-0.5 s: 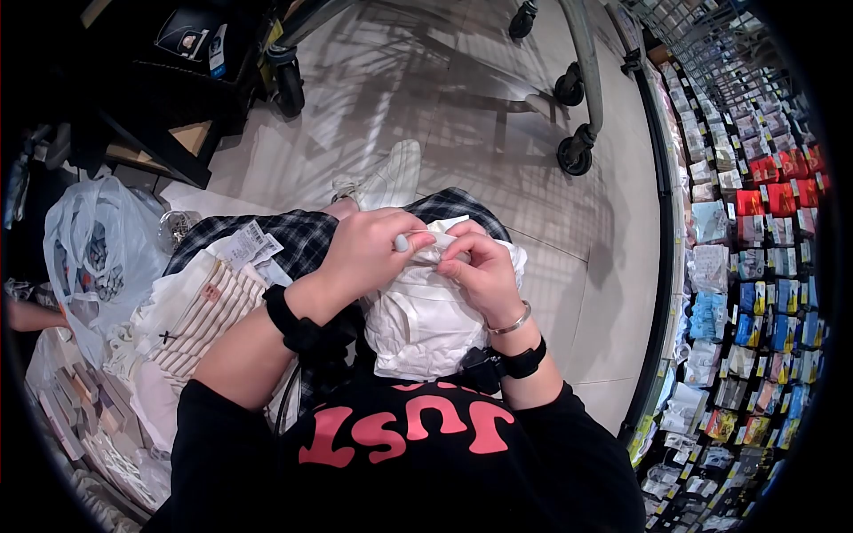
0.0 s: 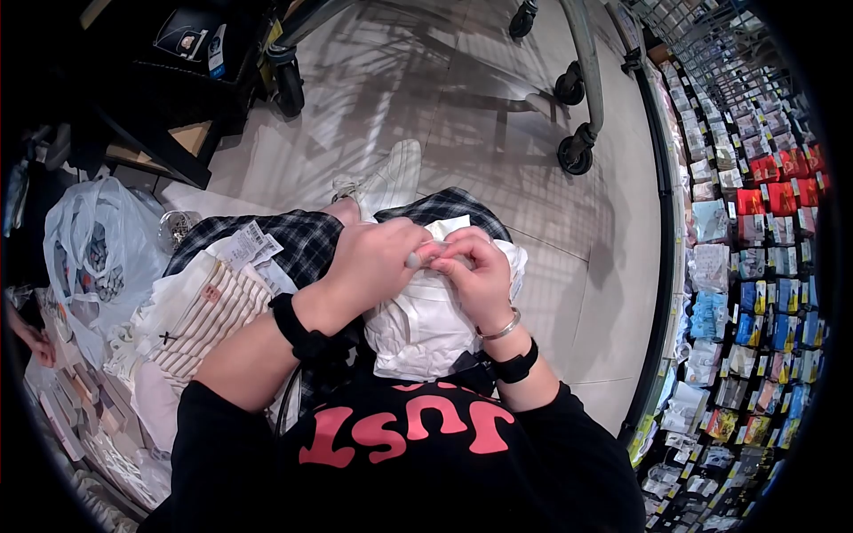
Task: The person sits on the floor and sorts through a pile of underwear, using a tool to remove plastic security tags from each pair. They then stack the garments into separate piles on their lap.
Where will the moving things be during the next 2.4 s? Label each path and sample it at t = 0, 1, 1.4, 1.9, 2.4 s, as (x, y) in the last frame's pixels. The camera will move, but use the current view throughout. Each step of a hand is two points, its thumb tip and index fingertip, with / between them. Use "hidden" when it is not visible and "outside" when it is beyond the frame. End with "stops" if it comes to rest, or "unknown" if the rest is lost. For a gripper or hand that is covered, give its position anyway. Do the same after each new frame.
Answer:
small gray plastic security tag: (413, 260) (418, 212) (424, 234) (431, 259) hidden
left hand: (431, 252)/(422, 245) (418, 217)/(420, 227) (425, 239)/(425, 257) (429, 254)/(419, 267) (425, 266)/(420, 254)
right hand: (433, 264)/(441, 256) (437, 281)/(436, 280) (439, 270)/(446, 267) (446, 270)/(445, 267) (451, 263)/(467, 249)

